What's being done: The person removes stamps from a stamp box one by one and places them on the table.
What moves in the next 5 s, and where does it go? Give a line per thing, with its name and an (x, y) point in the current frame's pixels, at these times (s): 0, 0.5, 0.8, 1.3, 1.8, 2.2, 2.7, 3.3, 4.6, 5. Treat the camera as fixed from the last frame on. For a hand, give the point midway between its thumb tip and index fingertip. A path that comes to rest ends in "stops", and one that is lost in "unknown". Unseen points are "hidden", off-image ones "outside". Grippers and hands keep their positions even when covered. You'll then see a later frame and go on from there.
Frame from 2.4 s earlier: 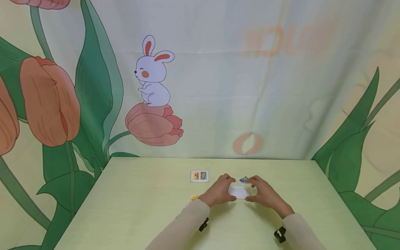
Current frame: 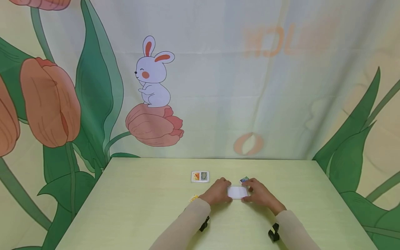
left hand: (223, 185) (223, 187) (223, 187) (223, 187) (222, 184) (216, 177) (202, 172) (190, 170) stops
right hand: (233, 185) (233, 187) (233, 187) (233, 188) (234, 185) (232, 180) (225, 177) (216, 172) (206, 172) (204, 169)

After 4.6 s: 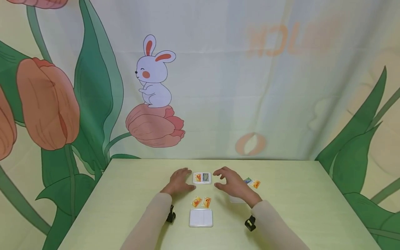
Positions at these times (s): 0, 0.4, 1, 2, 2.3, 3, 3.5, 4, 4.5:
right hand: (208, 173) (206, 170) (201, 170) (194, 174) stops

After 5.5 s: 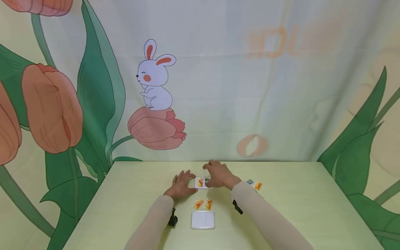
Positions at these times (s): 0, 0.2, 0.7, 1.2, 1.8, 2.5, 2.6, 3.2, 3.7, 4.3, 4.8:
clear plastic box lid: (205, 177) (210, 176) (224, 178) (230, 180) (231, 181) hidden hidden hidden hidden hidden hidden
right hand: (200, 171) (204, 171) (214, 171) (219, 174) (217, 173) (206, 172) (206, 173) (204, 175) stops

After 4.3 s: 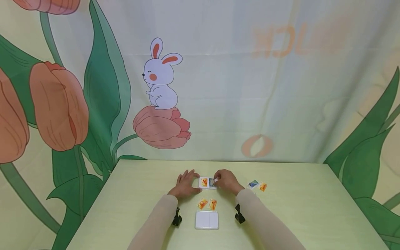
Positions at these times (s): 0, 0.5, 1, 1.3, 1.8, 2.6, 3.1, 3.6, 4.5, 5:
gray-green stamp: (212, 183) (212, 183) (212, 182) (211, 183) (211, 183) (211, 184) (211, 184) (212, 182) (217, 169) (219, 170)
right hand: (208, 176) (208, 176) (208, 177) (207, 176) (207, 177) (206, 176) (207, 176) (209, 173) (214, 163) (216, 163)

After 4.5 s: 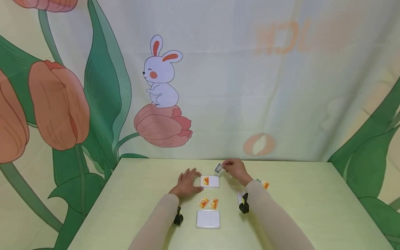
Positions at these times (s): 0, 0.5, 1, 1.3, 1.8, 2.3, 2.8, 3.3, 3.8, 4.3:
right hand: (216, 161) (218, 162) (221, 160) (221, 159) (217, 161) (209, 165) (205, 170) (203, 173) stops

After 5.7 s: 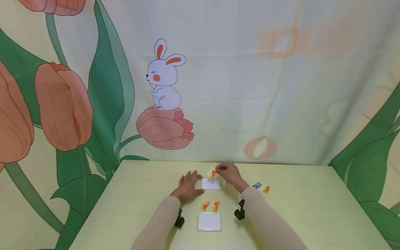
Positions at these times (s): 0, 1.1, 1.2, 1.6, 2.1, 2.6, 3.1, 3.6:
right hand: (210, 165) (212, 164) (213, 164) (215, 165) (220, 167) (226, 169) (233, 169) (236, 175)

